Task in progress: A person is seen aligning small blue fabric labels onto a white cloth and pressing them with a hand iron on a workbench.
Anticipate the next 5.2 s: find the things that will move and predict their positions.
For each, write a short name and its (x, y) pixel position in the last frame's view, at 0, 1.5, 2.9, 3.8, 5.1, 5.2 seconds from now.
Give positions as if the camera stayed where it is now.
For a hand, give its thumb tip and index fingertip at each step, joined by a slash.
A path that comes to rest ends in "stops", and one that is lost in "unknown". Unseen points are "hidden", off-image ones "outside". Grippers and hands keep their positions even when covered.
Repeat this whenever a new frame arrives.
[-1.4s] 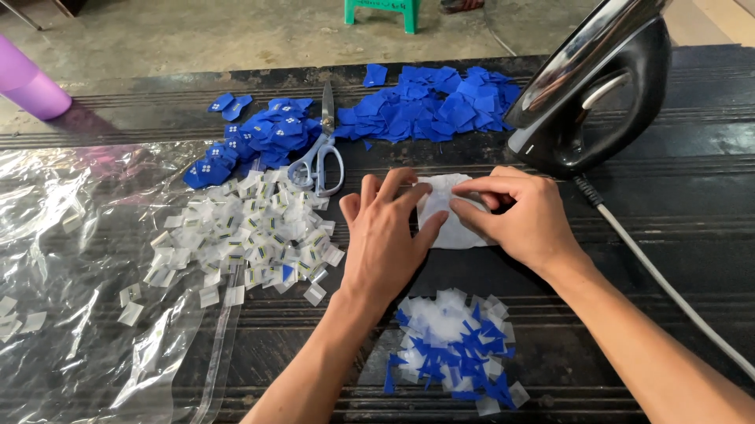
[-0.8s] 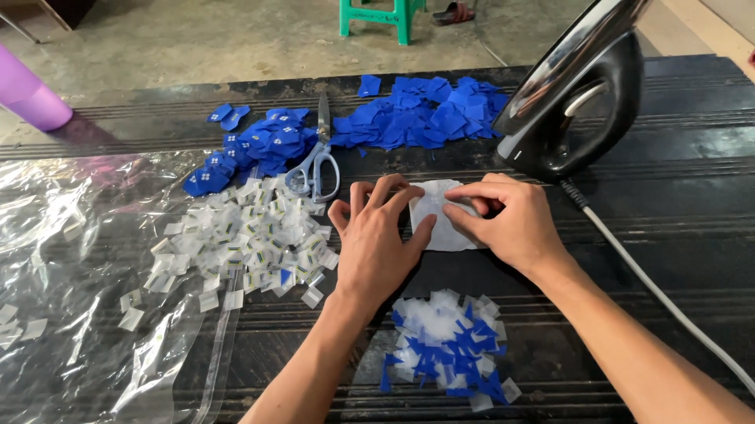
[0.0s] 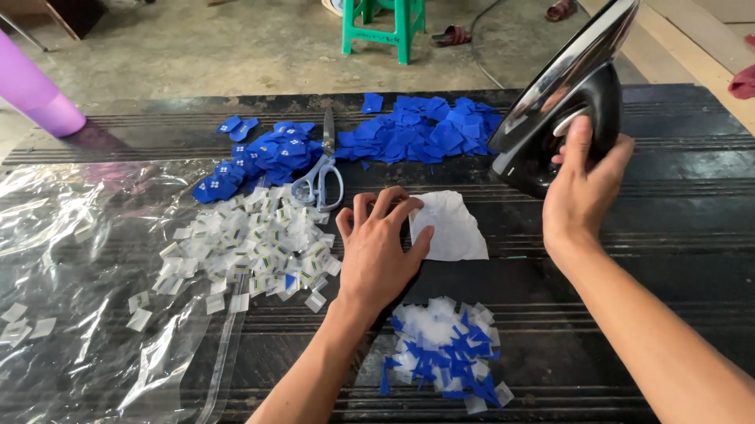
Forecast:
black and chrome iron: (563, 108) (535, 218) (557, 99) (558, 124) stops
white pressing cloth: (447, 226) (447, 226) (447, 226) (445, 228) (418, 197) (420, 197)
left hand: (430, 229)/(420, 209) (430, 235)/(418, 208) (429, 234)/(418, 209) (454, 261)/(435, 225) (424, 228)/(427, 221) (417, 222)/(423, 217)
right hand: (586, 123)/(590, 138) (486, 187)/(541, 198) (620, 57)/(609, 79) (574, 163)/(574, 164) (459, 198)/(451, 203) (456, 202)/(451, 208)

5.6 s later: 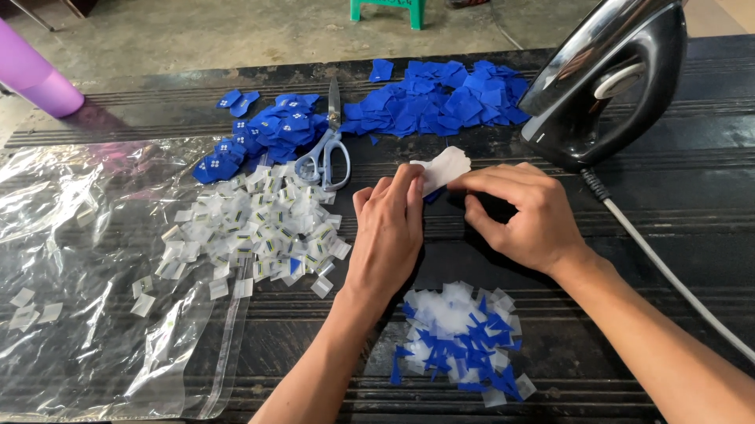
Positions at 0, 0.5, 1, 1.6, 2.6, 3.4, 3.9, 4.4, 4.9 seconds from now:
white pressing cloth: (441, 170) (429, 166) (430, 164) (422, 159) (383, 160) (375, 156) stops
small blue fabric piece: (434, 196) (430, 193) (430, 195) (435, 193) (449, 195) (452, 192) (455, 186) (456, 184) (451, 192)
clear backing film: hidden hidden hidden (436, 185) (450, 187) (455, 188) (456, 183) stops
left hand: (418, 184)/(427, 180) (403, 184)/(413, 177) (404, 183)/(412, 175) (394, 176)/(403, 169) (425, 183)/(375, 167) (447, 197)/(445, 187) (446, 193)/(445, 190) (449, 196)/(449, 192) (445, 191)/(447, 189)
right hand: (466, 194)/(451, 186) (451, 205)/(440, 200) (450, 206)/(440, 202) (452, 204)/(443, 201) (456, 198)/(455, 198) (452, 194)/(452, 178) (450, 194)/(465, 191) (452, 192)/(461, 188) (454, 186)/(457, 180)

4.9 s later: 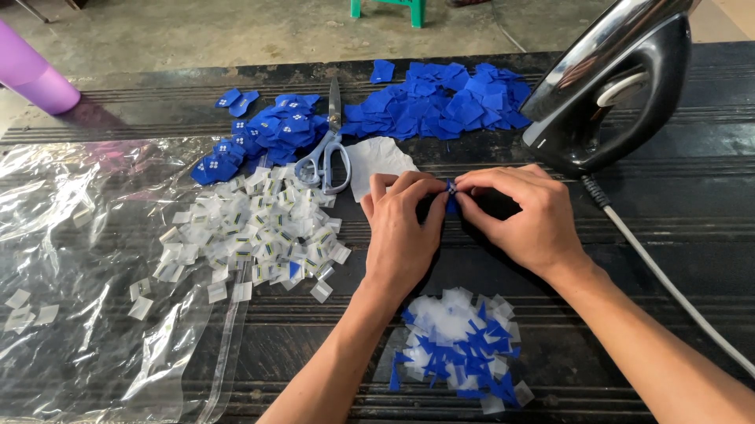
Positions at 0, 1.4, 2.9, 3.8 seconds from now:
clear backing film: (452, 186) (456, 282) stops
left hand: (445, 197)/(447, 195) (440, 188)/(438, 180) (422, 184)/(425, 181) (419, 188)/(424, 183)
right hand: (455, 192)/(458, 186) (461, 186)/(457, 157) (447, 166)/(449, 163) (436, 138)/(449, 129)

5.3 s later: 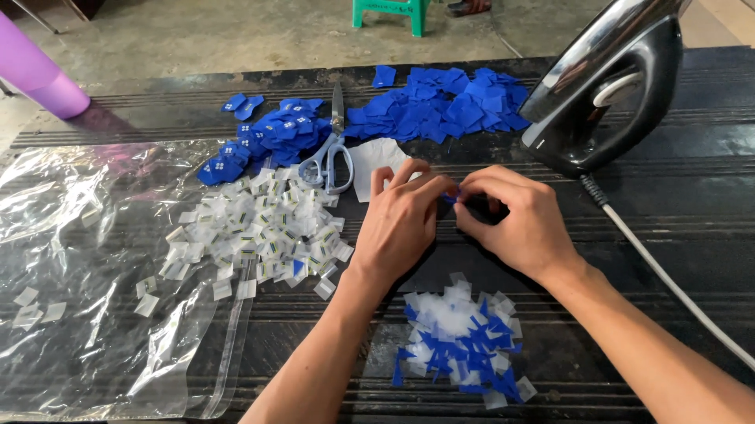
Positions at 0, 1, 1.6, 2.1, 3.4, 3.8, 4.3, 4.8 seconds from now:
left hand: (430, 199)/(452, 200) (440, 195)/(443, 183) (441, 201)/(445, 180) (439, 205)/(445, 170) (307, 204)/(307, 199) (328, 161)/(319, 162) (452, 166)/(456, 157) (458, 173)/(459, 160)
right hand: (453, 206)/(461, 199) (461, 199)/(466, 182) (453, 211)/(459, 184) (452, 206)/(459, 178) (461, 201)/(459, 184) (460, 199)/(458, 184) (464, 183)/(469, 175) (470, 174)/(476, 174)

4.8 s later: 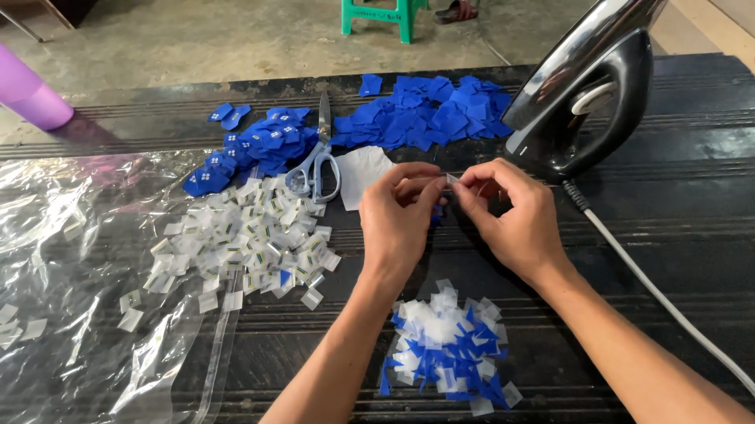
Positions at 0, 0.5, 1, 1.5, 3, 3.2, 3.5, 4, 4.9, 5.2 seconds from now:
clear logo transfer label: (451, 179) (447, 186) (446, 184) (429, 203) stops
left hand: (441, 183)/(442, 170) (442, 181)/(440, 175) (427, 205)/(425, 199) (432, 218)/(421, 205) (433, 219)/(420, 205) (432, 218)/(420, 204) (431, 218)/(421, 203) (432, 218)/(420, 204) (385, 203)/(375, 176) (381, 186)/(368, 169)
right hand: (453, 184)/(459, 184) (444, 191)/(451, 190) (451, 191)/(450, 180) (435, 207)/(431, 201) (433, 205)/(434, 191) (436, 205)/(435, 191) (434, 207)/(435, 191) (435, 205)/(434, 190) (469, 174)/(460, 171) (466, 173)/(459, 175)

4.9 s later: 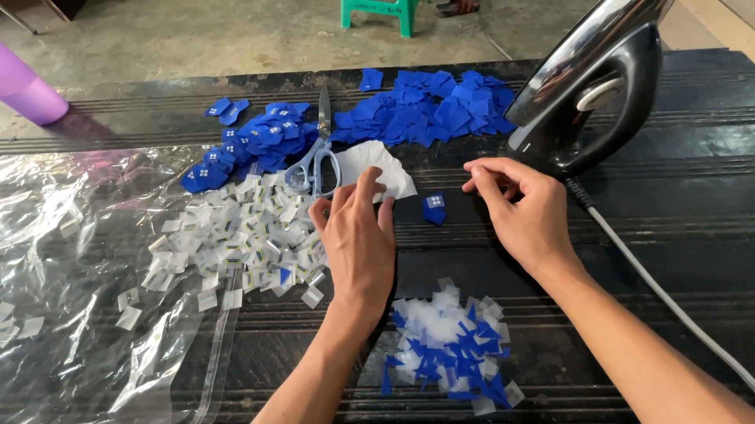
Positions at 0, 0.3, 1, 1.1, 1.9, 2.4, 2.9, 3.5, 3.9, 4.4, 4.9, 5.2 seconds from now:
black and chrome iron: (584, 92) (584, 92) (584, 92) (584, 92) (584, 92) (584, 92) (584, 92) (584, 92) (584, 92) (584, 92) (585, 83) (573, 112)
white pressing cloth: (375, 170) (370, 166) (432, 194) (423, 192) (452, 196) (457, 210) stops
left hand: (387, 200)/(378, 173) (384, 183)/(371, 166) (453, 223)/(472, 208) (455, 221)/(474, 208) (476, 244)/(488, 227) (451, 232)/(428, 179) (452, 232)/(428, 192) (432, 220)/(426, 199) stops
right hand: (474, 171)/(464, 168) (471, 171)/(463, 172) (465, 172)/(462, 193) (455, 186)/(458, 187) (466, 182)/(475, 173) (462, 196)/(473, 181) (440, 214)/(448, 191) (439, 217)/(446, 195) (438, 218)/(445, 194) (569, 147)/(600, 169) (620, 86)/(625, 104) (612, 33)/(599, 104)

